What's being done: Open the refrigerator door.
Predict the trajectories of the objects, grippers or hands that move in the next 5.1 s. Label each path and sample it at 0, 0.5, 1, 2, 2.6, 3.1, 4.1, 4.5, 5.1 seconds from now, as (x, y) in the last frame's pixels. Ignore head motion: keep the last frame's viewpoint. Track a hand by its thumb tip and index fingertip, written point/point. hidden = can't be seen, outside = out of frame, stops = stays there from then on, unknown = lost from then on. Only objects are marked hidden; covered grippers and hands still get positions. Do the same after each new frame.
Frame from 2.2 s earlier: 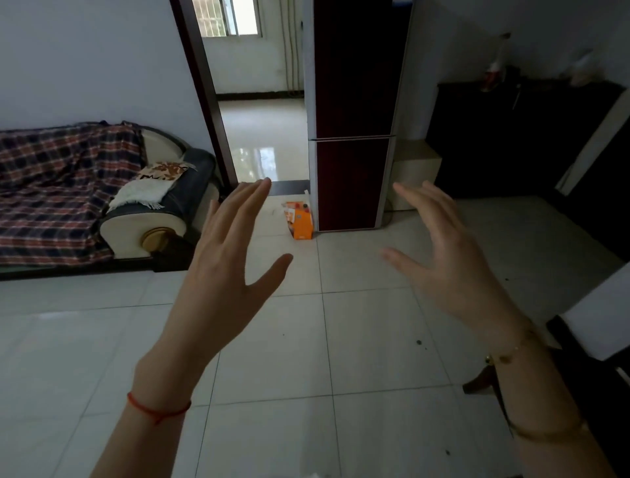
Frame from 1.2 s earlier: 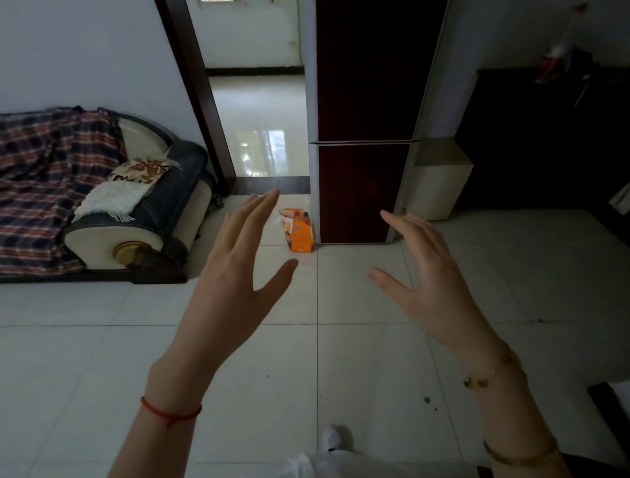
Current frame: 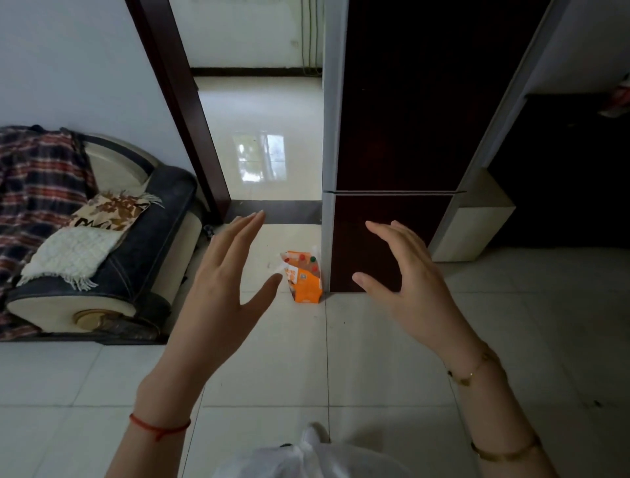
dark red upper refrigerator door: (423, 94) (423, 94) (423, 94) (449, 42) (445, 49) (430, 66) (515, 84) (549, 83) (603, 77)
left hand: (279, 279)/(261, 215) (275, 211)/(263, 163) (298, 132)/(287, 94) (331, 83)/(330, 64) (330, 85)/(331, 70) (334, 81)/(335, 52) (405, 103)/(424, 77) (454, 121)/(479, 95) (538, 153)/(581, 116)
right hand: (355, 275)/(368, 222) (325, 205)/(337, 172) (326, 126)/(333, 102) (325, 74)/(338, 47) (321, 74)/(338, 49) (334, 88)/(361, 67) (436, 133)/(466, 122) (499, 147)/(539, 141) (621, 161)/outside

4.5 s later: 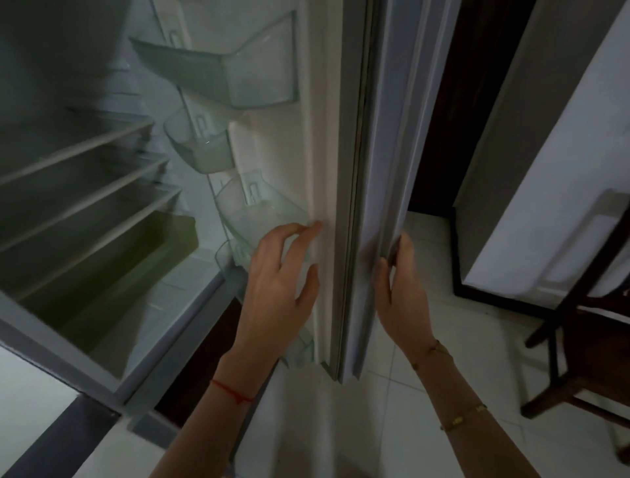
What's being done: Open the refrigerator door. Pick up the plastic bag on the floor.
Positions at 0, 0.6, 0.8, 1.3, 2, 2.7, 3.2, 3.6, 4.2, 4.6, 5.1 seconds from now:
dark red upper refrigerator door: (300, 163) (329, 141) (330, 137) (323, 121) (315, 98) (302, 92) (293, 99) (307, 101) (351, 101) stops
left hand: (310, 265)/(311, 225) (376, 229)/(381, 187) (382, 216)/(391, 176) (400, 184)/(408, 151) (398, 147)/(398, 123) (392, 125)/(387, 103) (383, 116)/(373, 91) (386, 128)/(373, 103) (399, 156)/(383, 131) (390, 191)/(370, 169) (351, 266)/(318, 253)
right hand: (377, 258)/(390, 228) (436, 205)/(453, 171) (432, 195)/(449, 163) (429, 168)/(446, 138) (412, 133)/(421, 108) (386, 118)/(392, 98) (380, 116)/(381, 95) (388, 113)/(388, 96) (406, 129)/(401, 107) (396, 163)/(379, 142) (350, 225)/(323, 202)

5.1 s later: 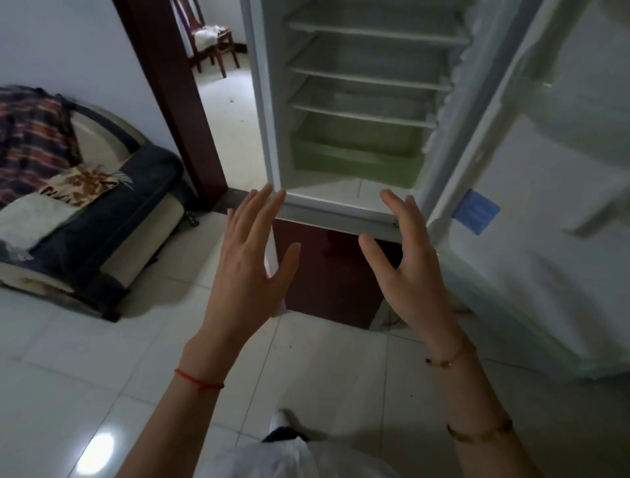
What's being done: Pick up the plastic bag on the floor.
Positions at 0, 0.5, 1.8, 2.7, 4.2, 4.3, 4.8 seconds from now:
orange and white plastic bag: (259, 286) (259, 286) (259, 286) (259, 286) (249, 265) (244, 262) (218, 233)
red-capped water bottle with blue label: hidden hidden hidden hidden (246, 237) (242, 232) (216, 194)
red-capped water bottle with red and blue label: hidden hidden hidden (229, 220) (234, 236) (231, 230) hidden
green-capped water bottle: hidden hidden hidden (249, 235) (248, 242) (244, 237) (217, 199)
red-capped water bottle: hidden hidden hidden (246, 242) (244, 249) (240, 244) (212, 207)
left hand: (296, 245)/(280, 192) (190, 227)/(171, 187) (174, 183)/(170, 174) (206, 225)/(206, 231) (232, 240)/(231, 243) (229, 234)/(226, 238) (201, 188)/(202, 196)
right hand: (362, 235)/(382, 192) (239, 210)/(251, 177) (218, 183)/(224, 186) (247, 240)/(260, 245) (257, 251)/(254, 254) (253, 247)/(251, 250) (226, 212)/(224, 220)

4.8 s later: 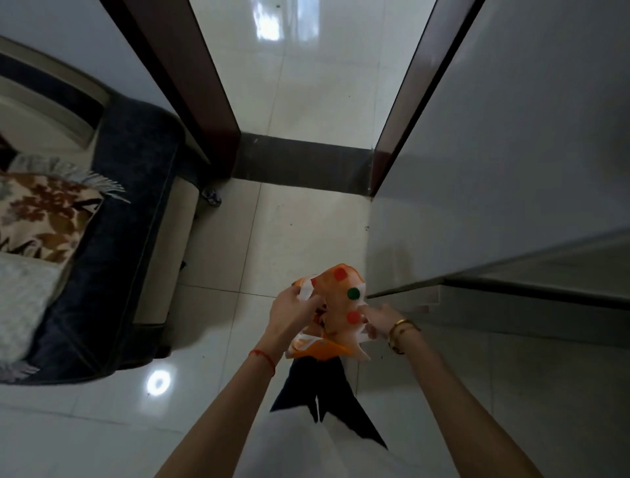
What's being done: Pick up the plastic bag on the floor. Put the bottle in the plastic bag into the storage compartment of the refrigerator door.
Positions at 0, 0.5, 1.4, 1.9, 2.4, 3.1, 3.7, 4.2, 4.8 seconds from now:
orange and white plastic bag: (329, 317) (349, 381) outside outside outside outside outside outside outside
red-capped water bottle with blue label: (338, 281) (374, 344) outside outside outside outside hidden hidden outside
green-capped water bottle: (346, 298) (384, 373) outside outside outside hidden hidden hidden outside
red-capped water bottle: (346, 320) (383, 407) outside hidden hidden hidden outside hidden hidden
left hand: (323, 294)/(320, 300) (345, 341)/(344, 364) outside outside outside outside unknown
right hand: (359, 308)/(361, 327) (405, 359)/(408, 392) outside outside outside outside outside outside unknown

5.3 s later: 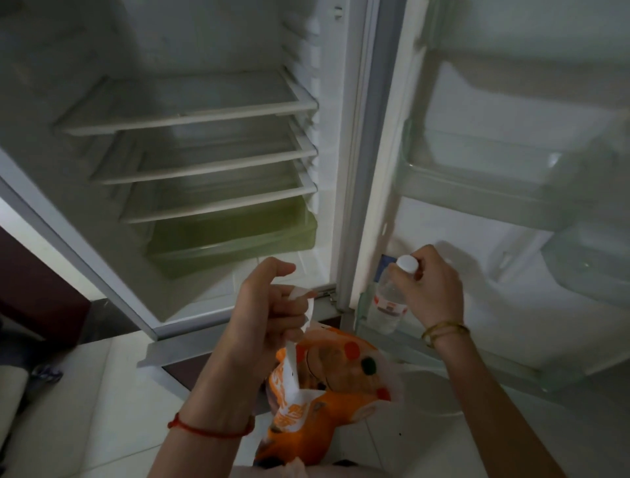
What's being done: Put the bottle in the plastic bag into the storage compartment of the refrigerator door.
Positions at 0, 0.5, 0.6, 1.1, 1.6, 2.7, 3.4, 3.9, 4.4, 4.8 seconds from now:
orange and white plastic bag: (320, 396) (308, 391) (303, 393) (289, 414) (278, 431) (344, 422) (393, 423) (386, 432) (381, 470) (363, 441)
red-capped water bottle with blue label: (342, 356) (335, 355) (333, 359) (329, 377) (350, 379) (430, 308) (416, 311) stops
red-capped water bottle with red and blue label: hidden hidden hidden hidden hidden (335, 370) (380, 369) (362, 378) (350, 384) (356, 392)
green-capped water bottle: (350, 372) (341, 370) (339, 372) hidden hidden (368, 406) (416, 409) (424, 424) (433, 440) (414, 440)
red-capped water bottle: (368, 396) (353, 395) (349, 400) hidden hidden (390, 441) (437, 443) hidden hidden hidden
left hand: (296, 266)/(309, 282) (309, 264)/(311, 280) (307, 265)/(311, 280) (305, 281)/(317, 300) (286, 286)/(302, 298) (339, 285)/(358, 307) (386, 294)/(386, 308) (385, 302)/(383, 311) (376, 307)/(390, 330) (352, 306)/(362, 310)
right hand: (393, 264)/(411, 270) (383, 273)/(394, 273) (381, 274)/(394, 274) (352, 368)/(362, 384) (345, 368)/(353, 393) (440, 281)/(464, 293) (420, 292)/(442, 298) (363, 369)/(363, 358) (340, 385)/(339, 380) (359, 386)/(358, 367)

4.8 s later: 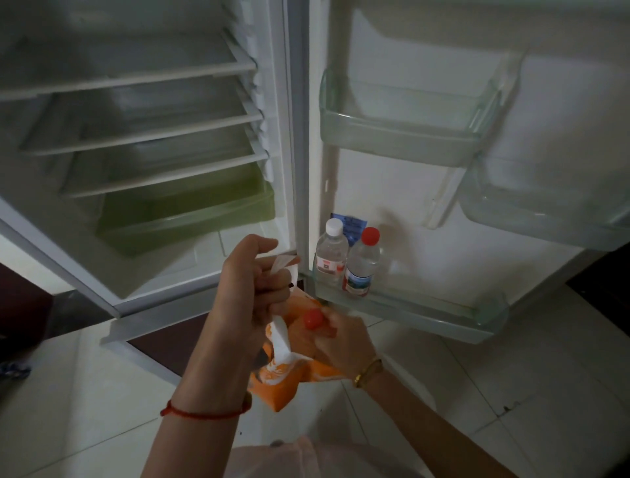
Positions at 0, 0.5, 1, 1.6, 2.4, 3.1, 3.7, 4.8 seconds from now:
orange and white plastic bag: (290, 357) (305, 372) (339, 369) (386, 381) (424, 423) (452, 416) (440, 393) (462, 392)
red-capped water bottle with red and blue label: (307, 337) (398, 274) stops
green-capped water bottle: (338, 347) (333, 359) (393, 357) (479, 379) (386, 385) (563, 380) (499, 302) (500, 298)
red-capped water bottle: hidden (337, 382) (378, 383) (424, 401) (456, 415) (486, 428) (479, 413) hidden
left hand: (277, 244)/(291, 250) (287, 248)/(288, 258) (315, 257)/(327, 263) (355, 265)/(371, 279) (375, 300)/(405, 324) (429, 293)/(430, 315) (409, 287)/(423, 310) (434, 294)/(450, 320)
right hand: (308, 330)/(308, 315) (412, 258)/(421, 248) (402, 255)/(412, 252) (380, 332)/(394, 349) (375, 354)/(374, 335) (476, 324)/(487, 307) (450, 273)/(458, 261) (414, 367)/(406, 346)

